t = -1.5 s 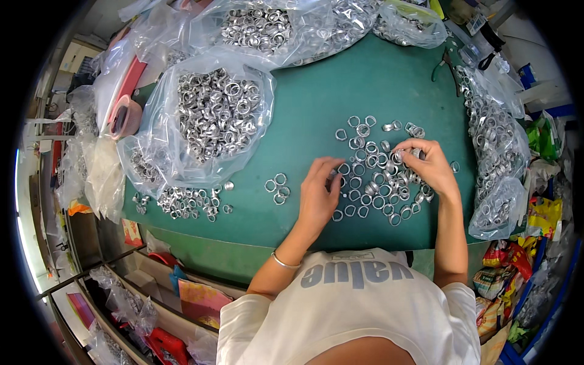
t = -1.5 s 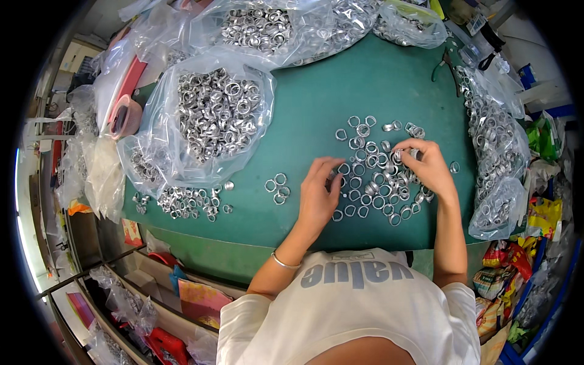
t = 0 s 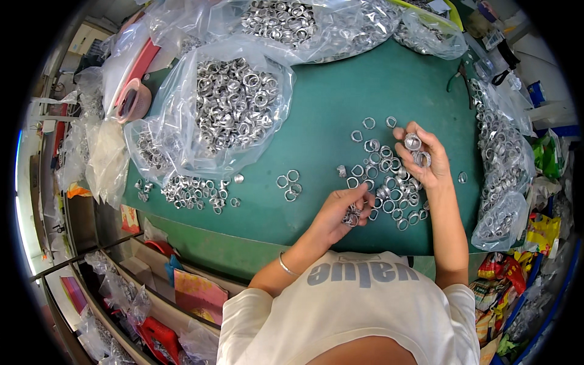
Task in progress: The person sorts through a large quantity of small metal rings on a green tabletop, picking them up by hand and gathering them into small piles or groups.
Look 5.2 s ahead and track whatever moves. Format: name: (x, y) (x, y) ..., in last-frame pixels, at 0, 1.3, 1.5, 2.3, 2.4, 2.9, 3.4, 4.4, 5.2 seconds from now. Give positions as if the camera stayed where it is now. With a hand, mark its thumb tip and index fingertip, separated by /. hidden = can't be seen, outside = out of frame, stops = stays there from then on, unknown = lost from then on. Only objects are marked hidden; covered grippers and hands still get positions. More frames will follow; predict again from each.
large handful of silver metal rings: (417, 151) (372, 179) (376, 188) (431, 165) (436, 166) (421, 167) (412, 178) (391, 203) (394, 207)
small handful of silver metal rings: (351, 215) (348, 197) (356, 202) (359, 184) hidden hidden hidden (359, 211) (357, 198)
left hand: (361, 185)/(364, 200) (364, 189)/(362, 169) (373, 194)/(374, 175) (368, 182)/(368, 166) (372, 172)/(373, 156) (381, 162)/(384, 147) (371, 159)/(373, 156) (381, 208)/(381, 188) (370, 197)/(368, 185)
right hand: (417, 128)/(412, 135) (389, 152)/(366, 153) (380, 167)/(364, 162) (419, 160)/(425, 155) (427, 164)/(431, 155) (415, 165)/(415, 159) (413, 178)/(416, 178) (396, 183)/(380, 183) (390, 210)/(393, 195)

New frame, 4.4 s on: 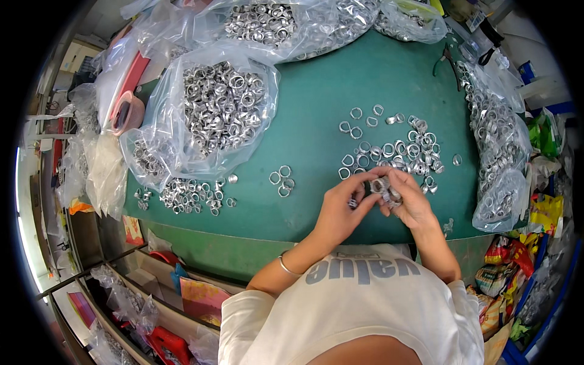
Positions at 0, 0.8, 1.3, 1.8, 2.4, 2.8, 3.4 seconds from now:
large handful of silver metal rings: (385, 191) (390, 195) (389, 192) (377, 180) (297, 39) (280, 64) (337, 186)
small handful of silver metal rings: (353, 201) (351, 189) (366, 203) (311, 200) (273, 216) (273, 221) hidden
left hand: (375, 197)/(373, 176) (364, 187)/(361, 176) (382, 202)/(380, 178) (328, 190)/(333, 180) (276, 200)/(272, 194) (275, 202)/(270, 196) (168, 149)/(166, 149)
right hand: (388, 170)/(372, 171) (385, 199)/(387, 183) (396, 183)/(374, 171) (375, 175)/(363, 163) (279, 21)/(274, 26) (274, 33)/(252, 51) (329, 179)/(321, 181)

